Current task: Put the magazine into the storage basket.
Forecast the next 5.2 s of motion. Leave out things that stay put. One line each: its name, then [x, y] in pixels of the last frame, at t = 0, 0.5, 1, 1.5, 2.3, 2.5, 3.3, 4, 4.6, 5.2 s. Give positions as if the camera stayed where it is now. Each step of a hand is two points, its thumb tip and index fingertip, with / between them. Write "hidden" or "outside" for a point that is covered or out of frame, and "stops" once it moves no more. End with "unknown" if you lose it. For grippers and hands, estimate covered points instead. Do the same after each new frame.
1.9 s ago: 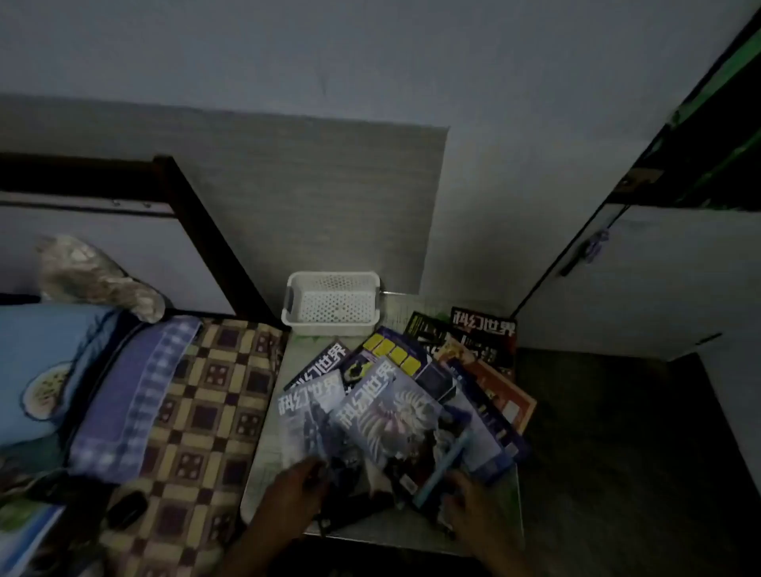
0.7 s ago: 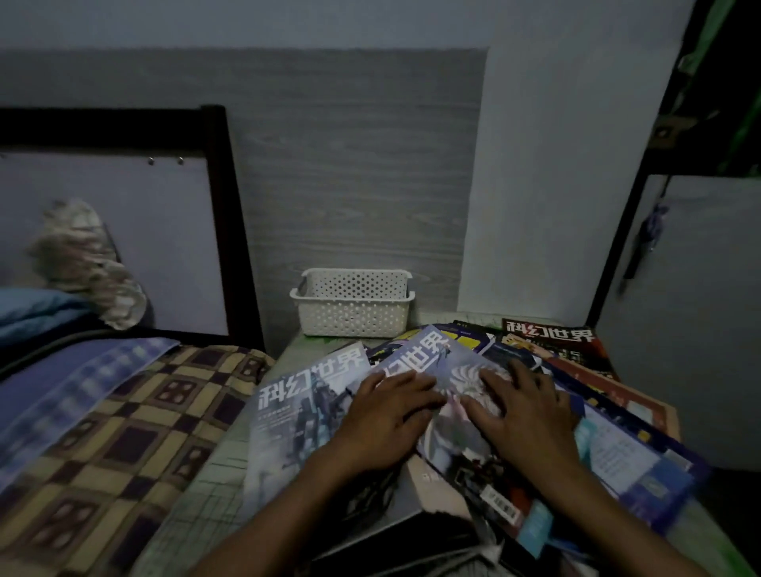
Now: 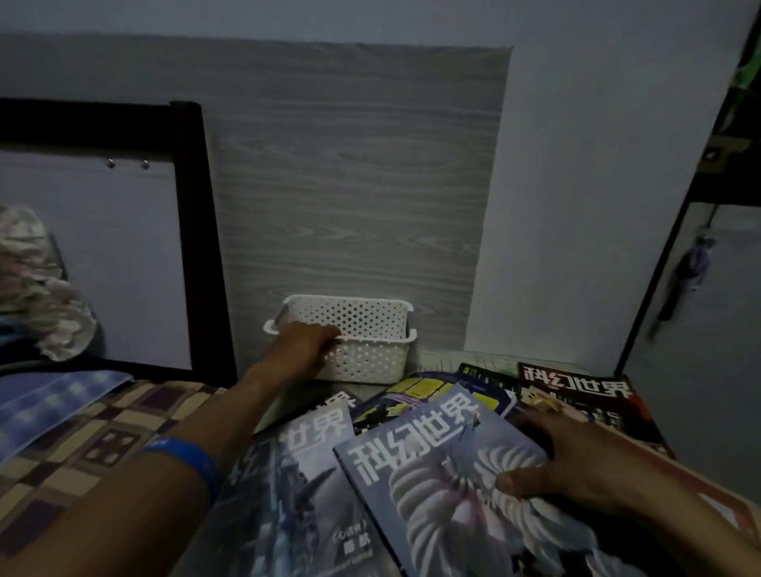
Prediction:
white perforated storage basket: [344, 340] [336, 353] stops
magazine with white spiral shells cover: [476, 500] [500, 499] [339, 217] [336, 267] [292, 303] [292, 303] [292, 303] hidden hidden hidden
magazine with grey spaceship cover: [291, 506] [291, 506] [291, 506] [291, 506] [279, 575] outside [314, 177] [328, 282] [284, 317] [284, 317]
tan magazine with dark sphere cover: outside outside outside outside outside outside outside outside outside [337, 532]
left hand: [328, 344]/[339, 334] [325, 341]/[321, 319] [284, 214]/[298, 206] [300, 278]/[296, 271] [215, 550]/[221, 504] [209, 536]/[201, 472] [252, 187]/[253, 170] [294, 285]/[294, 284] [252, 426]/[248, 440] [239, 457]/[228, 461]
right hand: [492, 478]/[496, 434] [518, 437]/[524, 435] [413, 191]/[413, 190] [381, 261]/[381, 262] [335, 526]/[367, 497] [333, 554]/[384, 539] [381, 187]/[385, 191] [383, 279]/[383, 286] [435, 368]/[446, 367] [434, 450]/[444, 457]

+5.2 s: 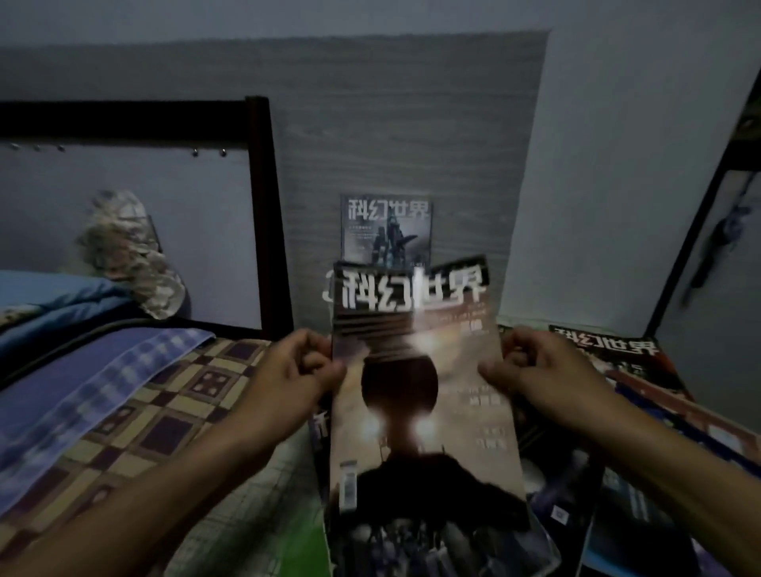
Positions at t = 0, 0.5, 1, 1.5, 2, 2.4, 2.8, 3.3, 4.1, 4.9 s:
tan magazine with dark sphere cover: [420, 395] [390, 164] [382, 245] [386, 251] [386, 251] [386, 251] hidden hidden hidden hidden
dark magazine with armored figures cover: [440, 550] [440, 550] [440, 550] [440, 550] [419, 487] [416, 475] [405, 263] [395, 200] [389, 253] [389, 253]
magazine with golden dragon cover and purple-yellow back: [467, 360] [467, 360] [467, 360] [467, 360] [467, 360] [467, 360] [467, 360] [467, 360] [467, 360] [458, 409]
left hand: [337, 364]/[333, 363] [327, 178]/[327, 167] [339, 251]/[339, 246] [344, 267]/[335, 257] [314, 424]/[317, 427] [331, 430]/[324, 398] [323, 289]/[333, 267] [331, 233]/[337, 221] [352, 271]/[345, 257] [395, 384]/[416, 380]
right hand: [480, 363]/[489, 367] [452, 170]/[457, 161] [422, 249]/[421, 250] [428, 271]/[429, 268] [443, 394]/[470, 395] [439, 412]/[442, 417] [478, 279]/[474, 270] [456, 224]/[454, 217] [443, 274]/[447, 263] [527, 460]/[485, 412]

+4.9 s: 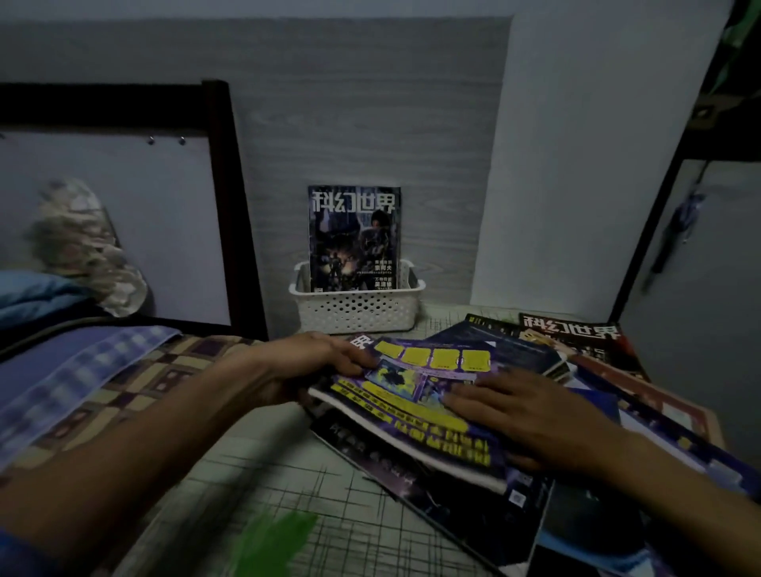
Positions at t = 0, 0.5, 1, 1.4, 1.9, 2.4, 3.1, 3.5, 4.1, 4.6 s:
magazine with golden dragon cover and purple-yellow back: [422, 399] [346, 236] [333, 253] [351, 216] [348, 241] [348, 241] [348, 241] [348, 241] hidden hidden
magazine with planet and orange desert cover: [505, 345] [505, 345] [505, 345] [505, 345] [505, 345] [443, 391] [428, 310] [359, 317] [351, 213] [355, 242]
left hand: [358, 375]/[379, 371] [262, 192]/[270, 184] [274, 270]/[282, 267] [310, 234]/[318, 236] [325, 264]/[296, 241] [399, 380]/[392, 362] [341, 270]/[380, 295] [302, 310]/[309, 291] [299, 210]/[297, 198] [318, 265]/[313, 250]
right hand: [489, 446]/[448, 401] [412, 221]/[405, 226] [392, 245]/[390, 227] [395, 204]/[399, 194] [398, 258]/[402, 242] [470, 427]/[445, 371] [495, 321]/[474, 318] [423, 321]/[407, 296] [400, 216]/[396, 214] [400, 260]/[408, 248]

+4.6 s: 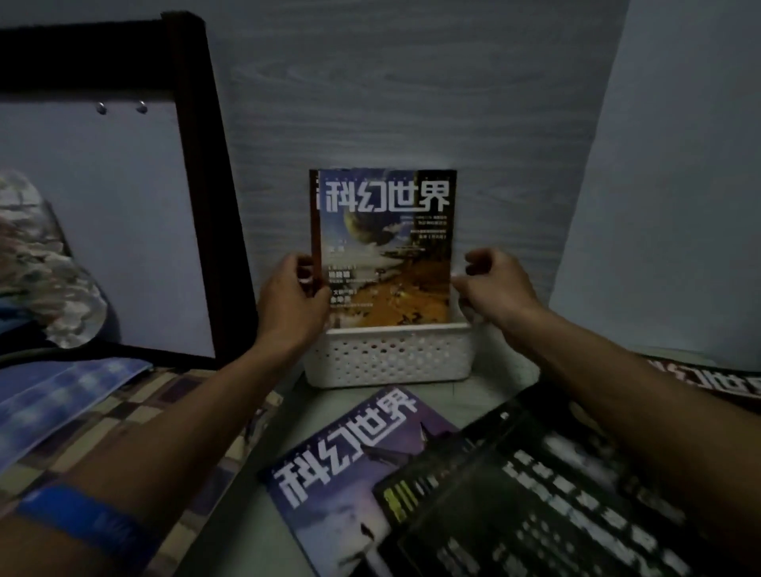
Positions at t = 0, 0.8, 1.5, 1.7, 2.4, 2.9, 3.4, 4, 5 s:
magazine with red-orange ornate cover and black back: [547, 506] [566, 565] [475, 478] [442, 266] [380, 250] [424, 246] [424, 246] [424, 246] hidden
magazine with rocket launch tower cover: [422, 482] [422, 482] [422, 482] [422, 482] [422, 482] [539, 554] [565, 574] [456, 379] [382, 253]
left hand: [329, 283]/[321, 261] [419, 550]/[507, 559] [313, 467]/[337, 460] [299, 312]/[306, 291] [322, 278]/[319, 266] [459, 481]/[453, 431] [424, 457]/[480, 476] [369, 407]/[375, 400] [317, 269]/[300, 257]
right hand: [451, 275]/[462, 256] outside [652, 535]/[600, 510] [578, 310]/[577, 291] [437, 268]/[439, 268] [602, 539]/[545, 445] outside [621, 388]/[617, 374] [438, 271]/[464, 254]

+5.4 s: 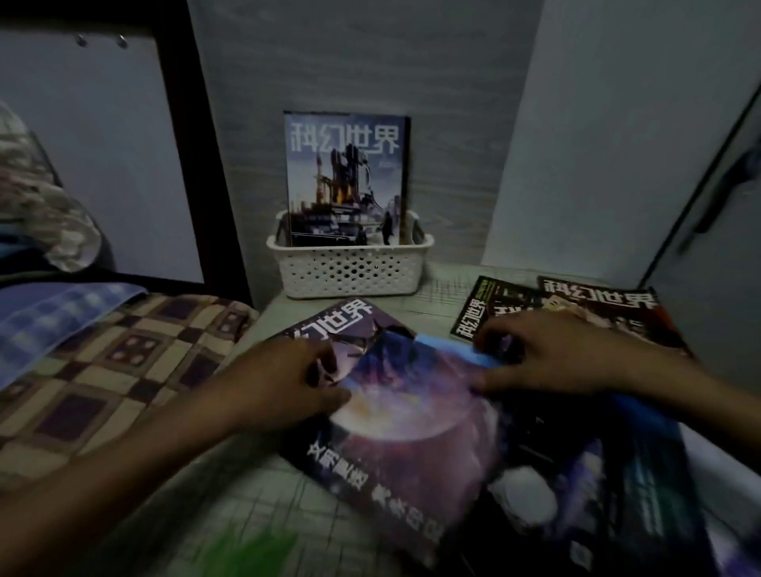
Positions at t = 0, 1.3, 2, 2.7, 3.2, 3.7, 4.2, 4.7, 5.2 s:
magazine with teal mountains cover: [452, 446] [351, 219] [342, 100] [349, 179] [349, 179] [349, 179] [349, 179] [349, 179] hidden
dark magazine with gold telescope cover and blue back: [654, 488] [654, 488] [654, 488] [654, 488] [539, 463] [429, 312] [331, 220] [336, 236] [348, 161]
left hand: [353, 388]/[337, 375] [260, 230]/[258, 171] [268, 123]/[267, 87] [300, 230]/[300, 215] [388, 368]/[397, 348] [466, 381]/[436, 239] [267, 227]/[272, 219] [279, 274]/[279, 256] [291, 187]/[296, 174]
right hand: [471, 384]/[480, 358] [421, 241]/[420, 213] [415, 123]/[412, 122] [423, 231]/[424, 223] [476, 419]/[464, 318] [420, 279]/[418, 249] [436, 234]/[434, 226] [421, 254]/[419, 254] [406, 186]/[402, 191]

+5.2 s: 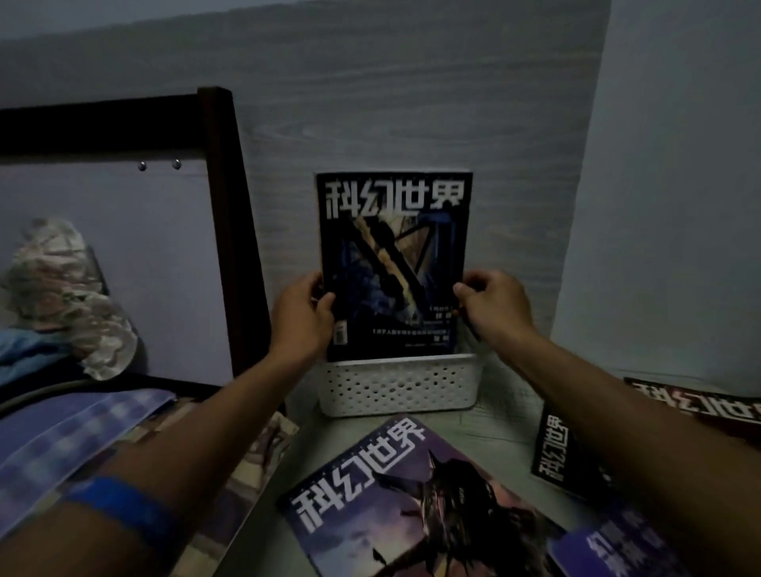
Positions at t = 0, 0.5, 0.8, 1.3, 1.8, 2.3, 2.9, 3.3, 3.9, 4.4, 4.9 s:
dark magazine with gold telescope cover and blue back: [394, 265] [388, 290] [386, 298] [386, 298] hidden hidden hidden hidden hidden hidden hidden
purple magazine with spiked statue head cover: [416, 512] [416, 512] [416, 512] [396, 564] [379, 374] [377, 280] [394, 290] [394, 292] [394, 292] [394, 292] hidden
magazine with grey clock cover and purple-white back: [618, 550] [618, 550] [618, 550] [618, 550] [618, 550] [618, 550] [618, 550] [618, 550] outside outside [444, 416]
left hand: [330, 292]/[335, 277] [337, 331]/[316, 285] [345, 457]/[322, 404] [311, 537]/[315, 524] [253, 392]/[277, 367] [261, 336]/[264, 317] [335, 316]/[332, 304] [343, 333]/[342, 326] outside outside [316, 489]/[318, 423]
right hand: [457, 283]/[452, 288] [414, 328]/[457, 276] [489, 414]/[498, 351] outside/[497, 558] [488, 406]/[479, 388] [475, 299]/[484, 287] [444, 311]/[452, 303] [445, 328]/[446, 317] outside outside [543, 462]/[536, 444]

